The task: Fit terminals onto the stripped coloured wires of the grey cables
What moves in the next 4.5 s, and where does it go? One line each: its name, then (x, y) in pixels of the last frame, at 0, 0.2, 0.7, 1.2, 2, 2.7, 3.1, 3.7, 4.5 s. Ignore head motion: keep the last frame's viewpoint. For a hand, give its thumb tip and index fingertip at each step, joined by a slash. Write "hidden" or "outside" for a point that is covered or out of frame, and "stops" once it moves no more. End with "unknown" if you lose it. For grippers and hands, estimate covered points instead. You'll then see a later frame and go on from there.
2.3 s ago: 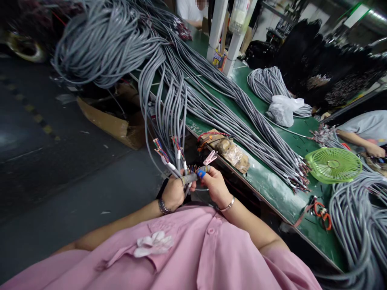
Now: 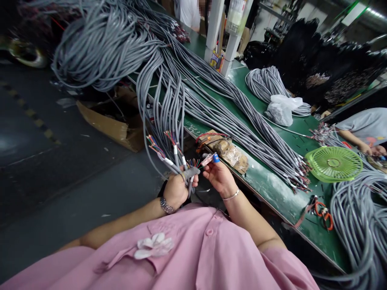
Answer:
bunch of grey cables with stripped coloured wires: (179, 168) (180, 168) (177, 171) (178, 169) (177, 170) (179, 175) (159, 174) (147, 175) (180, 191)
left hand: (195, 171)/(195, 171) (197, 171)/(196, 171) (193, 172)/(192, 172) (195, 169)/(193, 170) (194, 172)/(193, 172) (196, 178)/(198, 181) (174, 172)/(177, 174) (161, 172)/(164, 174) (196, 194)/(197, 199)
right hand: (214, 154)/(208, 158) (214, 155)/(209, 158) (217, 152)/(207, 158) (217, 154)/(208, 159) (220, 155)/(208, 160) (208, 172)/(204, 172) (189, 186)/(184, 191) (185, 205)/(193, 207) (196, 183)/(196, 181)

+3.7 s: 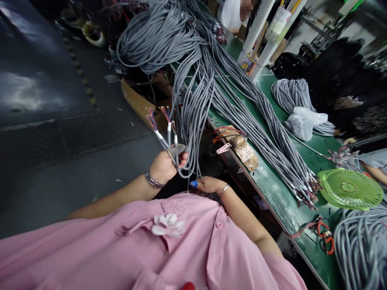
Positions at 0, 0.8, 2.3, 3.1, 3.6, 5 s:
bunch of grey cables with stripped coloured wires: (172, 147) (195, 169) (195, 153) (196, 155) (195, 154) (195, 150)
left hand: (184, 148)/(185, 151) (208, 175)/(207, 181) (208, 160)/(205, 164) (209, 163)/(205, 166) (208, 161)/(203, 165) (208, 161)/(203, 164)
right hand: (193, 186)/(198, 190) (211, 165)/(211, 164) (212, 161)/(214, 163) (212, 158)/(212, 160) (213, 159)/(213, 162) (231, 152)/(221, 156)

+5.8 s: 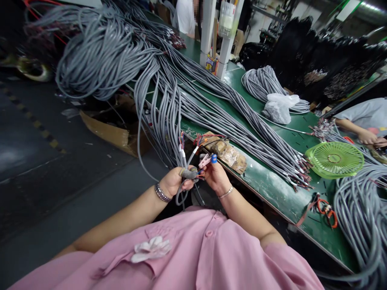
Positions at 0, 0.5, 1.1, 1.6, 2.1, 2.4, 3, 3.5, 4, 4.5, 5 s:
bunch of grey cables with stripped coloured wires: (184, 164) (185, 164) (180, 170) (183, 165) (183, 166) (177, 174) (180, 170) (179, 171) (177, 179) stops
left hand: (194, 175)/(195, 176) (194, 175)/(195, 176) (194, 178)/(193, 180) (194, 176)/(192, 177) (195, 177)/(193, 177) (195, 180)/(192, 182) (198, 176)/(195, 178) (197, 177)/(194, 180) (196, 181)/(192, 185) stops
right hand: (212, 155)/(205, 160) (212, 154)/(205, 160) (212, 158)/(205, 161) (214, 156)/(203, 160) (216, 155)/(205, 159) (210, 159)/(205, 162) (214, 157)/(203, 162) (214, 157)/(204, 162) (197, 178)/(199, 177) stops

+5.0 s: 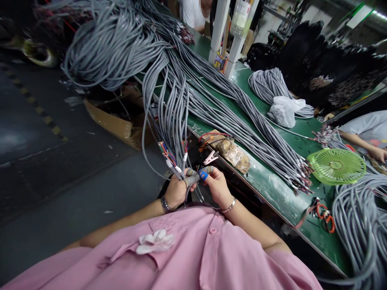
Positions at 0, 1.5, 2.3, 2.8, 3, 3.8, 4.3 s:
right hand: (201, 173)/(202, 173) (220, 152)/(210, 157) (220, 156)/(210, 161) (217, 153)/(210, 159) (217, 153)/(210, 160) (219, 152)/(209, 160) (218, 156)/(205, 163)

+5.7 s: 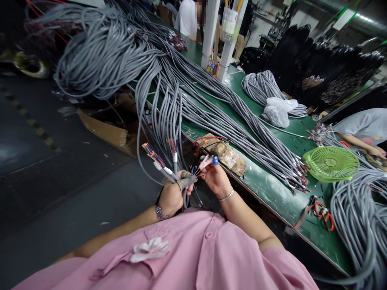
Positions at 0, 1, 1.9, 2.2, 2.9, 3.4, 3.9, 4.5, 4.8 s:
bunch of grey cables with stripped coloured wires: (174, 176) (176, 174) (188, 185) (178, 179) (177, 180) (170, 178) (169, 176) (180, 169) (181, 169)
left hand: (193, 178)/(191, 181) (195, 175)/(192, 179) (197, 195)/(196, 198) (195, 184)/(194, 190) (194, 184)/(193, 188) (188, 179)/(188, 180) (187, 179)/(187, 182) (196, 176)/(197, 178) (196, 174)/(196, 178)
right hand: (215, 157)/(206, 162) (212, 156)/(204, 160) (193, 187)/(195, 188) (200, 182)/(201, 176) (195, 178)/(197, 179) (196, 178)/(197, 180) (208, 171)/(203, 177) (214, 160)/(208, 166) (213, 157)/(204, 162)

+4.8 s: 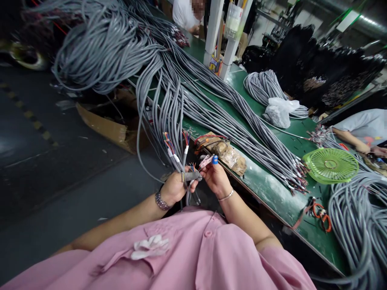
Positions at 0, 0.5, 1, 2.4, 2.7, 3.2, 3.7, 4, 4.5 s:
bunch of grey cables with stripped coloured wires: (181, 167) (182, 167) (180, 169) (179, 170) (180, 169) (173, 172) (178, 169) (180, 169) (172, 175)
left hand: (197, 173)/(197, 177) (197, 176)/(196, 179) (196, 174)/(196, 178) (197, 174)/(196, 176) (198, 175)/(197, 178) (192, 175)/(193, 178) (196, 173)/(194, 175) (197, 175)/(195, 178) (190, 177)/(190, 181)
right hand: (214, 156)/(204, 161) (217, 155)/(205, 161) (214, 157)/(205, 160) (214, 157)/(206, 163) (213, 155)/(208, 160) (212, 158)/(206, 160) (212, 158)/(206, 160) (212, 158)/(206, 159) (206, 172)/(201, 173)

